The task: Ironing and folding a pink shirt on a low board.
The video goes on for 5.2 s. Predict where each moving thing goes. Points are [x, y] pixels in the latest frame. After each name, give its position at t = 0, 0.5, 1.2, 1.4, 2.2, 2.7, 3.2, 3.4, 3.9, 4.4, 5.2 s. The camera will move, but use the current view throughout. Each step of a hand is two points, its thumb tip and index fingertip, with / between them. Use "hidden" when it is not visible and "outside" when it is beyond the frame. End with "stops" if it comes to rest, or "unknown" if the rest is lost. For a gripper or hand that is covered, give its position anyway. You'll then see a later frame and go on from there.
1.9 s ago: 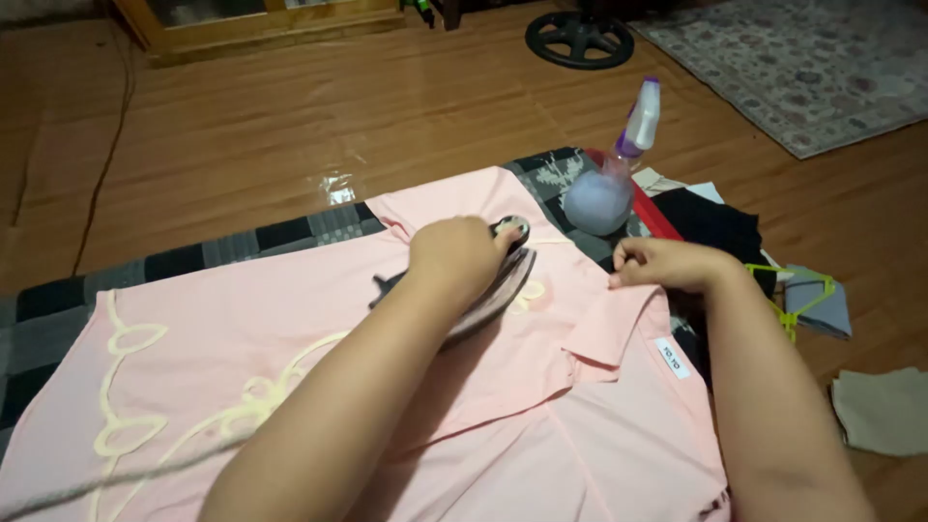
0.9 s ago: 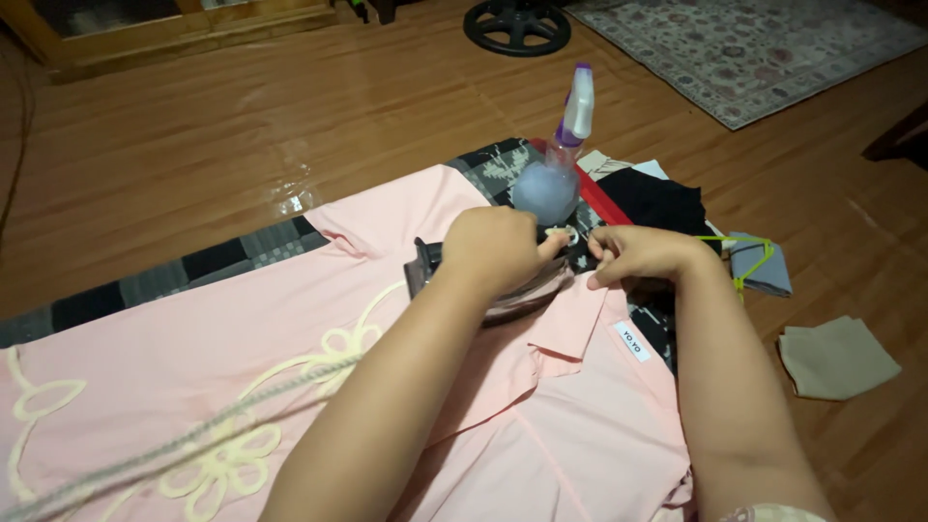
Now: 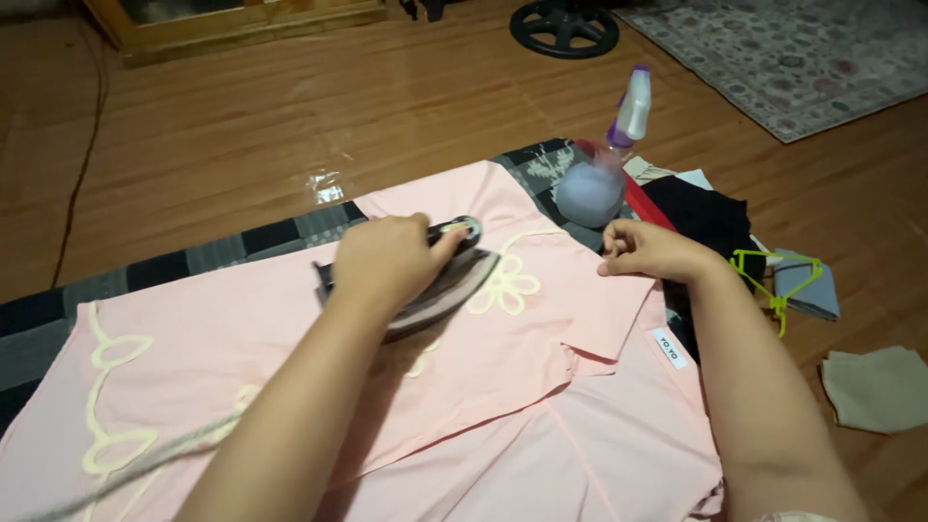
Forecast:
black and silver clothes iron: [416, 286] [493, 257] [498, 266] [458, 285] [475, 304] [458, 358] [511, 354] [487, 359] [494, 351] [412, 334] [545, 292]
pink shirt with yellow flowers: [420, 374] [420, 379] [436, 366] [420, 370] [422, 379] [417, 391] [414, 387] [413, 381] [420, 382] [416, 395] [410, 388]
left hand: [464, 232]/[417, 247] [560, 214]/[512, 227] [561, 219]/[514, 237] [517, 230]/[468, 251] [540, 272]/[486, 283] [512, 338]/[467, 331] [581, 346]/[532, 329] [563, 333]/[509, 330] [568, 319]/[516, 319] [462, 288]/[413, 296] [607, 243]/[567, 253]
right hand: [601, 273]/[610, 255] [601, 275]/[613, 252] [601, 274]/[617, 253] [605, 272]/[617, 251] [616, 291]/[619, 303] [619, 343]/[611, 315] [613, 357]/[594, 319] [616, 357]/[596, 318] [606, 330]/[612, 321] [602, 334]/[586, 308] [618, 313]/[618, 316]

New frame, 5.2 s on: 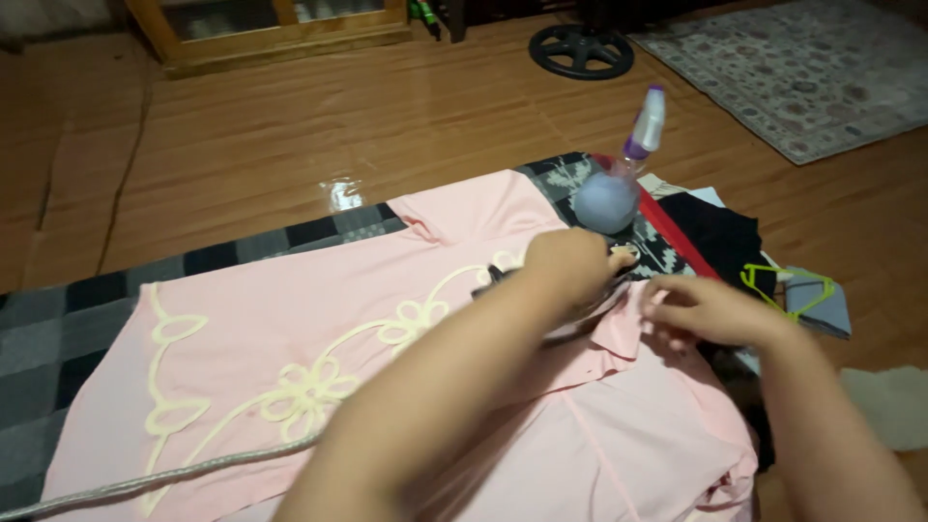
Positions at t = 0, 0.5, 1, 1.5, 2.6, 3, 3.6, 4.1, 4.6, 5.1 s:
black and silver clothes iron: [568, 293] [359, 325] [405, 296] [475, 268] [516, 243] [513, 245] [459, 296] [256, 345] [394, 264] [302, 306]
pink shirt with yellow flowers: [435, 380] [429, 397] [426, 394] [435, 383] [429, 372] [425, 375] [439, 382] [425, 398] stops
left hand: [631, 247]/[591, 256] [399, 290]/[359, 296] [453, 244]/[414, 258] [532, 213]/[488, 234] [574, 187]/[535, 208] [575, 197]/[535, 217] [511, 239]/[468, 263] [287, 303]/[239, 308] [431, 212]/[397, 225] [334, 260]/[302, 263]
right hand: [638, 316]/[638, 319] [562, 236]/[558, 227] [572, 233]/[575, 222] [588, 237]/[582, 220] [596, 252]/[600, 241] [598, 254]/[603, 242] [591, 232]/[592, 220] [586, 242]/[577, 232] [519, 306]/[497, 253] [511, 317]/[489, 270]

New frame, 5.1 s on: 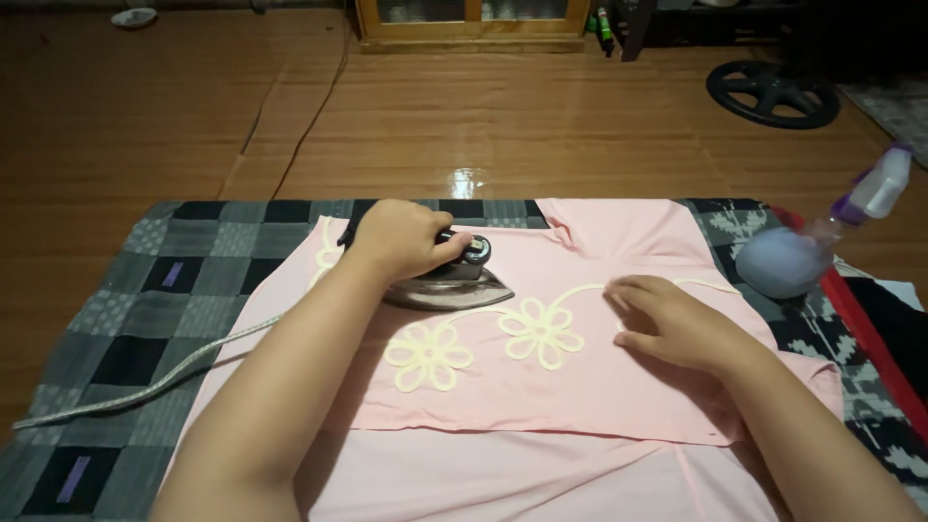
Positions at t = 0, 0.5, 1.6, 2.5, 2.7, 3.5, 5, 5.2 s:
black and silver clothes iron: [431, 273] [464, 287] [536, 401] [345, 391] [361, 389] [508, 395] [405, 333] [407, 332]
pink shirt with yellow flowers: [515, 391] [510, 393] [496, 399] stops
left hand: [469, 240]/[439, 235] [525, 241]/[475, 254] [621, 403]/[564, 386] [390, 369]/[347, 359] [415, 360]/[369, 354] [583, 395]/[527, 375] [465, 308]/[416, 308] [467, 308]/[417, 305]
right hand: [618, 342]/[608, 290] [575, 434]/[575, 423] [603, 319]/[596, 272] [560, 433]/[517, 338] [556, 429]/[516, 336] [595, 335]/[563, 297] [634, 294]/[631, 252] [639, 294]/[632, 256]

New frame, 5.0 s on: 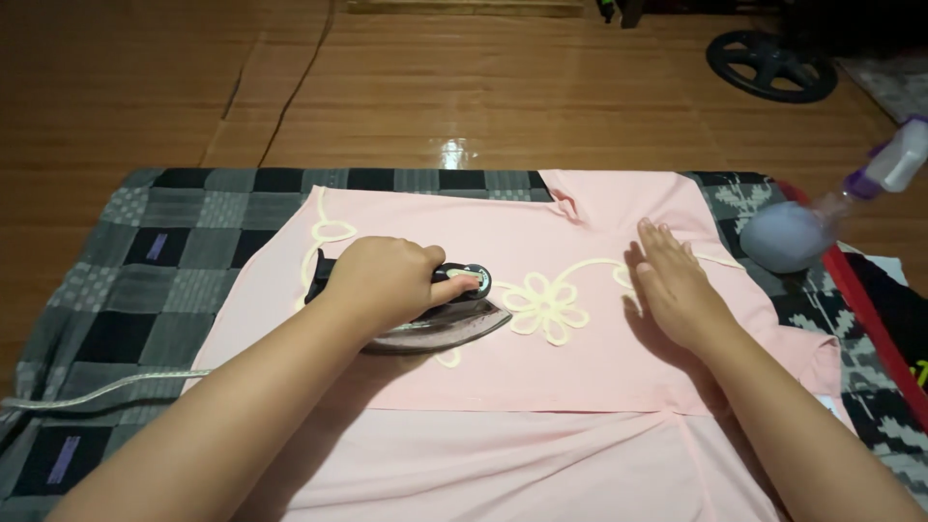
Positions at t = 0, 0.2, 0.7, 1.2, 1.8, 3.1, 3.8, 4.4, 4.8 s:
black and silver clothes iron: [413, 309] [415, 308] [404, 297] [376, 334] [285, 335] [314, 299] [358, 246] [422, 222] [474, 208]
left hand: [475, 283]/[424, 283] [478, 284]/[425, 280] [459, 272]/[412, 263] [424, 320]/[382, 305] [331, 307]/[288, 304] [324, 227]/[298, 244] [376, 189]/[350, 199] [466, 180]/[431, 177] [525, 157]/[492, 172]
right hand: [645, 268]/[642, 225] [650, 268]/[643, 229] [582, 355]/[549, 305] [581, 360]/[549, 302] [578, 371]/[549, 300] [499, 263]/[485, 231] [521, 205]/[523, 200] [561, 269]/[549, 237] [585, 282]/[571, 245]

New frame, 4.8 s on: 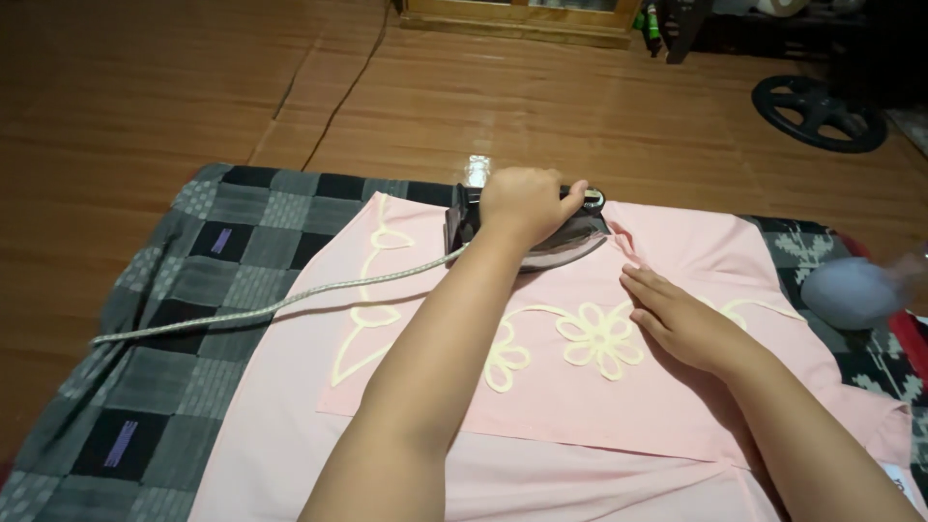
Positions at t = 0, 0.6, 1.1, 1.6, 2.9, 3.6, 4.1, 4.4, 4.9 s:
black and silver clothes iron: [528, 229] [463, 210] [480, 191] [501, 266] [468, 328] [471, 331] [472, 336] [480, 357] [404, 352]
left hand: [584, 185]/[548, 197] [507, 179]/[477, 181] [529, 149]/[493, 151] [567, 235]/[513, 235] [526, 291]/[477, 296] [533, 298]/[483, 304] [527, 320]/[479, 313] [530, 355]/[485, 333] [447, 349]/[405, 330]
right hand: [632, 314]/[620, 276] [609, 345]/[596, 288] [611, 343]/[596, 294] [611, 350]/[639, 262] [606, 331]/[608, 272] [604, 337]/[589, 286] [599, 339]/[587, 287] [597, 341]/[584, 289] [590, 382]/[564, 306]

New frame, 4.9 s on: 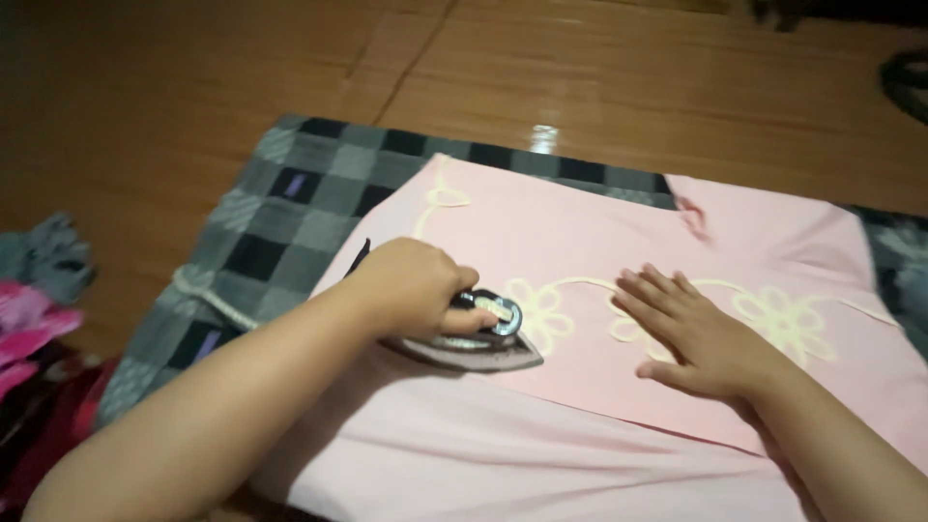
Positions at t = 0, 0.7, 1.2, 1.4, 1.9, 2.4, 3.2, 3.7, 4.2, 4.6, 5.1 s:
black and silver clothes iron: [450, 322] [429, 329] [464, 346] [447, 310] [456, 306] [462, 346] [424, 353] [303, 319] [413, 229] [447, 194] [354, 295]
left hand: [491, 324]/[452, 301] [470, 329]/[431, 304] [510, 351]/[472, 316] [494, 299]/[452, 282] [503, 293]/[459, 278] [516, 348]/[471, 326] [474, 359]/[430, 333] [335, 268]/[301, 282] [435, 169]/[411, 179] [461, 138]/[436, 146] [370, 234]/[339, 239]
right hand: [637, 374]/[617, 294] [631, 381]/[607, 302] [647, 356]/[621, 301] [634, 480]/[598, 410] [443, 482]/[419, 449] [605, 261]/[584, 240] [578, 282]/[571, 240] [576, 289]/[570, 243] [526, 226]/[524, 190] [528, 214]/[530, 180] [528, 210]/[529, 181]

